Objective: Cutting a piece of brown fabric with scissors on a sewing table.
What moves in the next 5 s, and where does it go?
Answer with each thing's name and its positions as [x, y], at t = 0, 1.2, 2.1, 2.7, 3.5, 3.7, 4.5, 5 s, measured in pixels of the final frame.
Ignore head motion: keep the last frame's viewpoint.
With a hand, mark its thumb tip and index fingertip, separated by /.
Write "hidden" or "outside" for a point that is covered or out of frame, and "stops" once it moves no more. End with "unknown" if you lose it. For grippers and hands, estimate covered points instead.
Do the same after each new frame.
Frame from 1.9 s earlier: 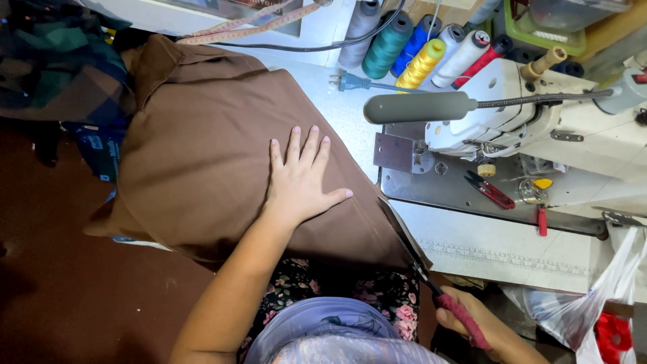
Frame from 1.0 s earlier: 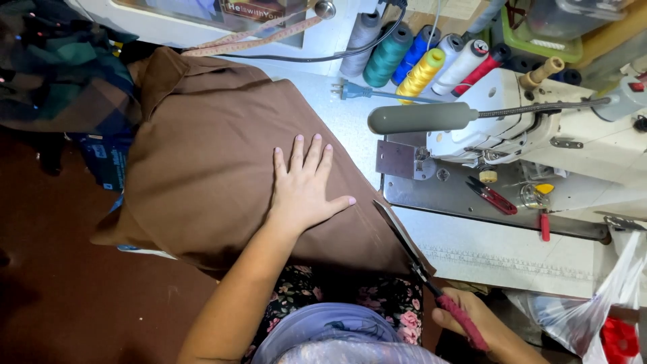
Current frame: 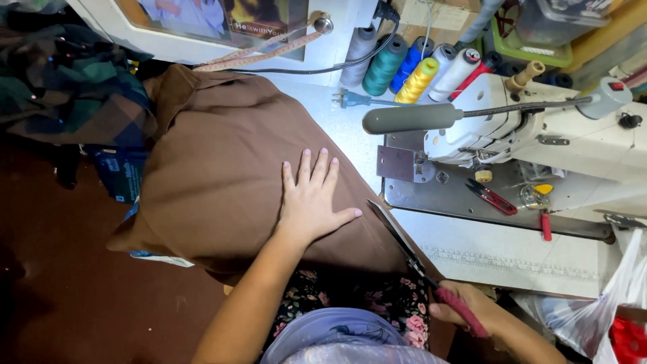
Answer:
pink-handled scissors: [417, 268] [408, 266] [397, 252] [396, 251] [384, 229] [384, 228] [381, 225] [372, 208]
left hand: [360, 212]/[334, 159] [362, 221]/[337, 166] [368, 233]/[343, 177] [368, 234]/[343, 178] [368, 235]/[343, 177] [366, 235]/[343, 178] [366, 239]/[343, 179] [360, 246]/[344, 184]
right hand: [428, 308]/[448, 309] [415, 305]/[444, 308] [405, 282]/[420, 291] [401, 288]/[419, 296] [391, 260]/[404, 270] [391, 259]/[409, 269] [386, 260]/[407, 266] [378, 232]/[396, 243]

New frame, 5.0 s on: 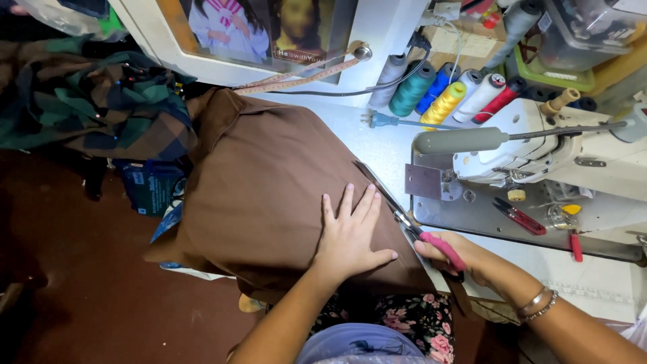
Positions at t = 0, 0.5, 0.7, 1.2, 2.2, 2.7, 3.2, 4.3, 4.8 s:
pink-handled scissors: [402, 220] [401, 218] [401, 219] [395, 209] [388, 198] [388, 198] [376, 184] [370, 182] [366, 178]
thin brown fabric strip: [452, 283] [453, 281] [456, 281] [456, 274] [447, 264] [446, 262] [438, 252] [433, 251] [428, 246]
left hand: [393, 257]/[377, 197] [393, 256]/[377, 197] [393, 256]/[377, 196] [394, 259]/[373, 198] [385, 240]/[376, 201] [379, 229]/[379, 202] [383, 233]/[385, 211] stops
right hand: [410, 244]/[427, 256] [409, 244]/[426, 256] [411, 247]/[424, 256] [402, 246]/[415, 245] [393, 214]/[406, 224] [392, 224]/[408, 231] [376, 208]/[393, 219] [367, 205]/[382, 219] [362, 198]/[374, 210]

